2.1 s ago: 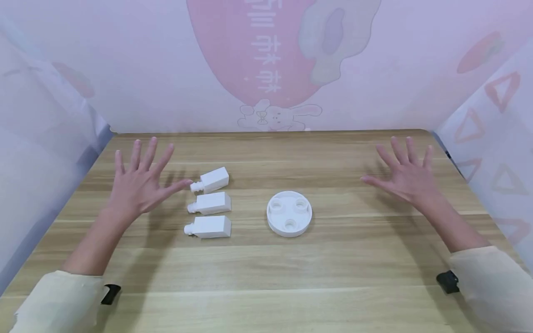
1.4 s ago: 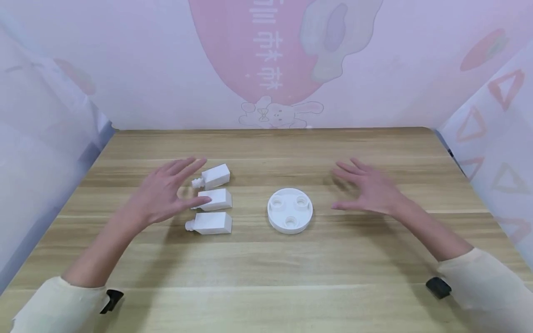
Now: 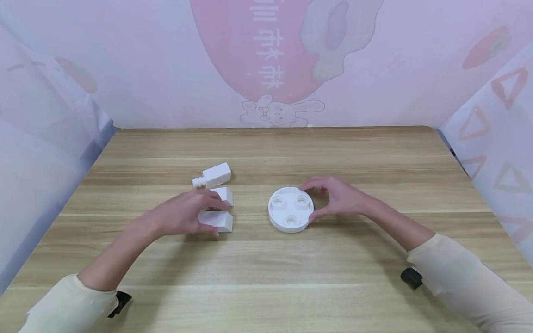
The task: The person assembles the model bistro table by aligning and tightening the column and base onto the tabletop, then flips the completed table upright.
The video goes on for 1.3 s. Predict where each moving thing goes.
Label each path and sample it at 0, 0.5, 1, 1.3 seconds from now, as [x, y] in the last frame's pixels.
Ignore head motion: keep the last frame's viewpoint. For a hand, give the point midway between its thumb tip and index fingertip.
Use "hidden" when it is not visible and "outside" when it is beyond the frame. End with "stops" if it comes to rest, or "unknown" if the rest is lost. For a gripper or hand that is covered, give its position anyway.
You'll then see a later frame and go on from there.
white square leg with threaded tip: [214, 221] [222, 214] [238, 197] [253, 196]
left hand: [214, 221] [216, 211] [227, 194] [240, 194]

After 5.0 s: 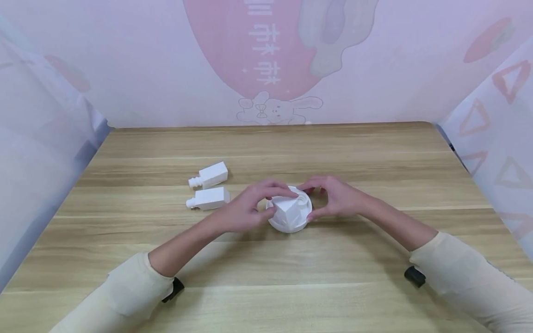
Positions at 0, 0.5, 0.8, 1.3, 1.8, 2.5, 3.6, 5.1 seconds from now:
left hand: [275, 203] [278, 202] [281, 202] [287, 202] [286, 204] [289, 222] [282, 218] [282, 219]

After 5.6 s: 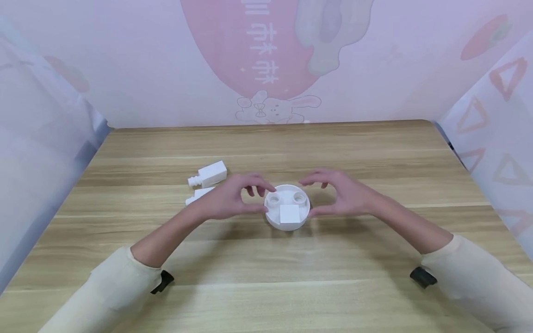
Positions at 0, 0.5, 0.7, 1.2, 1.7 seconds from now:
white square leg with threaded tip: [290, 215] [290, 215] [290, 215] [293, 213] [301, 208]
white square leg with threaded tip: [202, 194] [202, 194] [202, 194] [202, 194] [215, 198]
left hand: [261, 202] [231, 191] [225, 188] [220, 187] [216, 188]
right hand: [292, 199] [284, 216] [285, 217] [288, 214] [295, 204]

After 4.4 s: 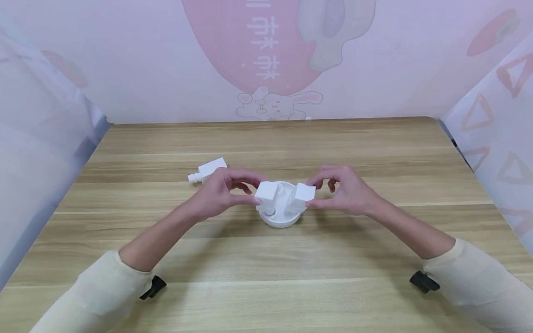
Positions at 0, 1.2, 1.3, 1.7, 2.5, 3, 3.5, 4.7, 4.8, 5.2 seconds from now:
left hand: [254, 193] [269, 205] [268, 204] [259, 205] [253, 202] [255, 195] [254, 195] [263, 193] [263, 194] [267, 196]

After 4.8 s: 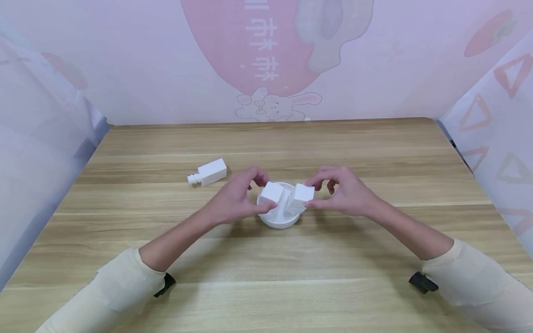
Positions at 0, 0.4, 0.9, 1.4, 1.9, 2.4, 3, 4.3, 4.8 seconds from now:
white square leg with threaded tip: [272, 199] [274, 200] [273, 207] [273, 207] [270, 208] [265, 208] stops
left hand: [262, 195] [266, 197] [265, 209] [265, 207] [260, 209] [255, 206] stops

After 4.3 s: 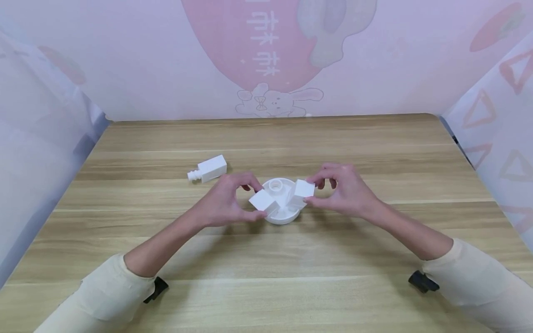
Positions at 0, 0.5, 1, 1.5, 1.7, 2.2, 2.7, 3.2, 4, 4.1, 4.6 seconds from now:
white square leg with threaded tip: [301, 194] [301, 195] [301, 193] [301, 194] [301, 194] [299, 181] [298, 168] [290, 169] [285, 167] [283, 166] [280, 166]
white square leg with threaded tip: [265, 203] [265, 203] [266, 202] [265, 202] [265, 202] [264, 200] [271, 200] [297, 198] [300, 193] [302, 191] [302, 188]
white square leg with threaded tip: [210, 167] [210, 167] [210, 167] [210, 167] [210, 167] [213, 169] [214, 167] [214, 167] [215, 167] [216, 167] [229, 166]
left hand: [255, 206] [255, 206] [255, 205] [239, 193] [231, 186] [215, 173] [208, 166] [209, 165] [209, 162] [210, 160] [218, 159]
right hand: [297, 193] [297, 192] [297, 191] [291, 188] [278, 196] [257, 205] [267, 203] [292, 196] [291, 196] [293, 193] [295, 187]

